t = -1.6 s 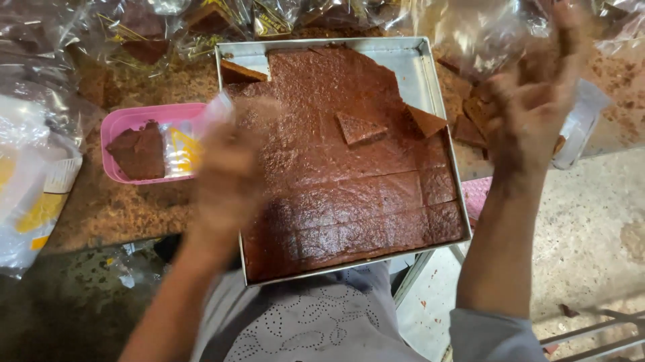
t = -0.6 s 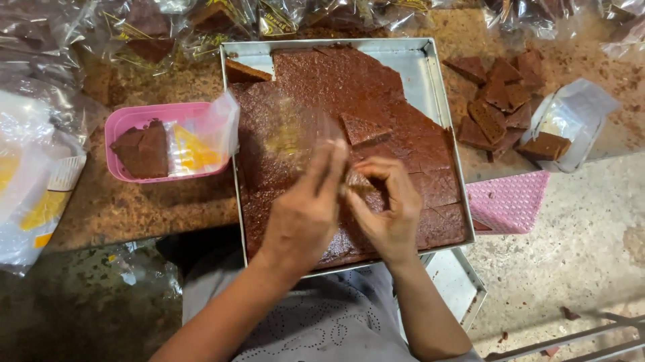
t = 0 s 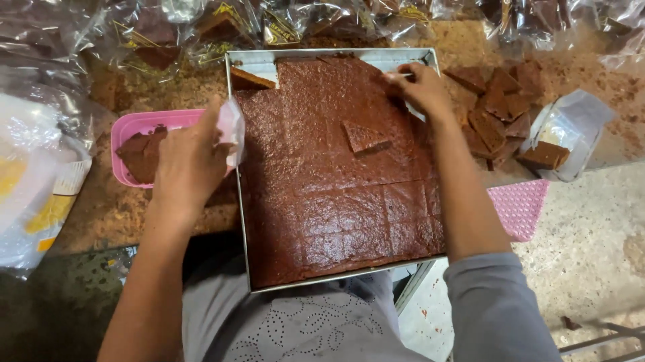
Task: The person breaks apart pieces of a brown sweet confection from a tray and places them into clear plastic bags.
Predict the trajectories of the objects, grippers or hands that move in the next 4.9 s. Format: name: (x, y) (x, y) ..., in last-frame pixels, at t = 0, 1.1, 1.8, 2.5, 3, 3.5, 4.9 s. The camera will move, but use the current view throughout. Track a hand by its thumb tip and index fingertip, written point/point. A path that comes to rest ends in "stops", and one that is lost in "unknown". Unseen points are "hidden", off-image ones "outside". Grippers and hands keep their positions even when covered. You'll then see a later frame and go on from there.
triangular brown confection piece: (388, 82) (360, 122) hidden hidden hidden hidden hidden
triangular brown confection piece: hidden (389, 100) (389, 100) (394, 143) (335, 195) hidden hidden
clear plastic bag with yellow print: hidden hidden hidden hidden (268, 131) (321, 165) hidden
left hand: (217, 147)/(217, 95) (275, 178)/(280, 121) (221, 143)/(234, 117) (220, 144)/(210, 136) (294, 194)/(311, 144) (355, 224)/(382, 175) (264, 162)/(270, 129)
right hand: (386, 77)/(393, 72) (377, 119)/(369, 111) (411, 83)/(425, 58) (384, 153)/(405, 136) (340, 206)/(357, 181) (369, 197)/(355, 197) (379, 177)/(393, 162)

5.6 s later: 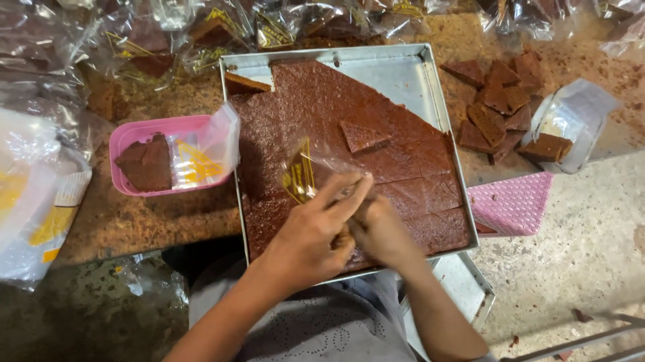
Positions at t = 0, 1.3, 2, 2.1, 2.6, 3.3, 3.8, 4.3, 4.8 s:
triangular brown confection piece: hidden hidden hidden hidden (292, 70) (347, 131) (336, 173) hidden hidden
triangular brown confection piece: hidden hidden hidden hidden hidden (309, 130) (309, 130) (309, 130) (322, 146)
left hand: (346, 226)/(376, 174) (216, 150)/(216, 153) (316, 206)/(334, 153) (321, 214)/(348, 161) (224, 149)/(218, 108) (210, 168)/(217, 156) (320, 202)/(337, 145) (224, 149)/(215, 115) (213, 149)/(204, 138)
right hand: (351, 207)/(346, 203) (346, 190)/(345, 171) (311, 185)/(304, 173) (319, 172)/(310, 167) (292, 57)/(313, 62) (354, 143)/(360, 110) (321, 189)/(317, 184) (345, 96)/(354, 69) (332, 161)/(334, 143)

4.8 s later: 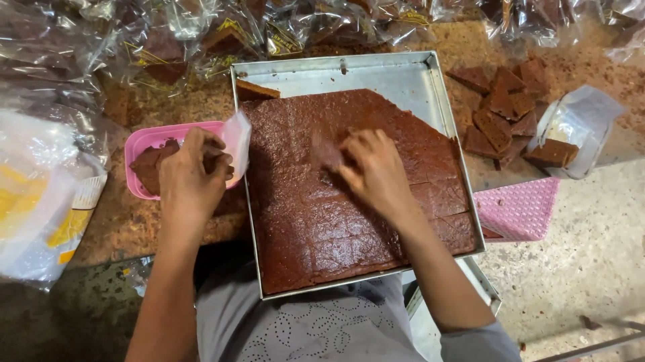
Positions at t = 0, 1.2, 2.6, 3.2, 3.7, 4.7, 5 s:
triangular brown confection piece: (329, 154) (338, 204) hidden hidden hidden hidden hidden
triangular brown confection piece: hidden hidden (351, 161) (302, 160) (361, 186) hidden hidden
triangular brown confection piece: hidden hidden (373, 117) (373, 117) (373, 117) (362, 170) (370, 175)
clear plastic bag with yellow print: hidden hidden hidden (283, 145) (368, 176) hidden hidden
clear plastic bag with yellow print: hidden hidden hidden hidden hidden (293, 132) (316, 125)
left hand: (223, 158)/(215, 147) (326, 216)/(348, 162) (245, 181)/(254, 148) (336, 199)/(352, 157) (263, 164)/(281, 137) (326, 188)/(341, 140) (332, 195)/(355, 131)
right hand: (339, 168)/(340, 151) (345, 201)/(338, 189) (353, 195)/(352, 148) (335, 187)/(340, 173) (375, 200)/(364, 192) (360, 182)/(379, 169) (371, 183)/(388, 178)

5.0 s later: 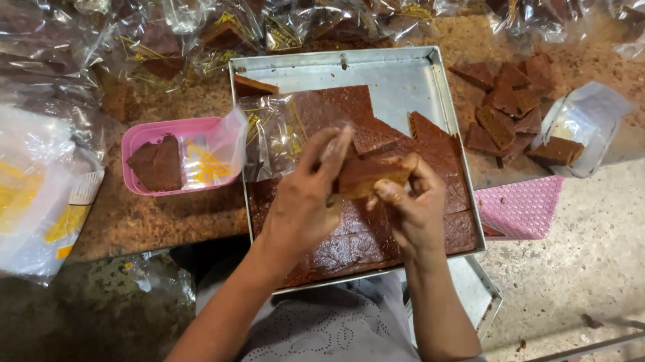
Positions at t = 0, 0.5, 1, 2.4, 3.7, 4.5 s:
triangular brown confection piece: (370, 177) (351, 169) hidden hidden hidden hidden
triangular brown confection piece: hidden hidden hidden (346, 99) (437, 198) hidden
triangular brown confection piece: (427, 130) (427, 130) (427, 130) (427, 130) (427, 130) (445, 131)
clear plastic bag with yellow print: (314, 126) (329, 147) hidden hidden hidden hidden
clear plastic bag with yellow print: (270, 136) (270, 136) (270, 136) (290, 170) (444, 194) hidden
left hand: (331, 197)/(354, 132) (358, 210)/(387, 184) (272, 212)/(280, 183) (262, 199)/(284, 168) (217, 138)/(224, 106) (208, 157)/(225, 140)
right hand: (370, 186)/(387, 180) (352, 201)/(348, 192) (358, 83)/(384, 45) (358, 112)/(358, 93) (469, 197)/(468, 216) (444, 149)/(450, 107)

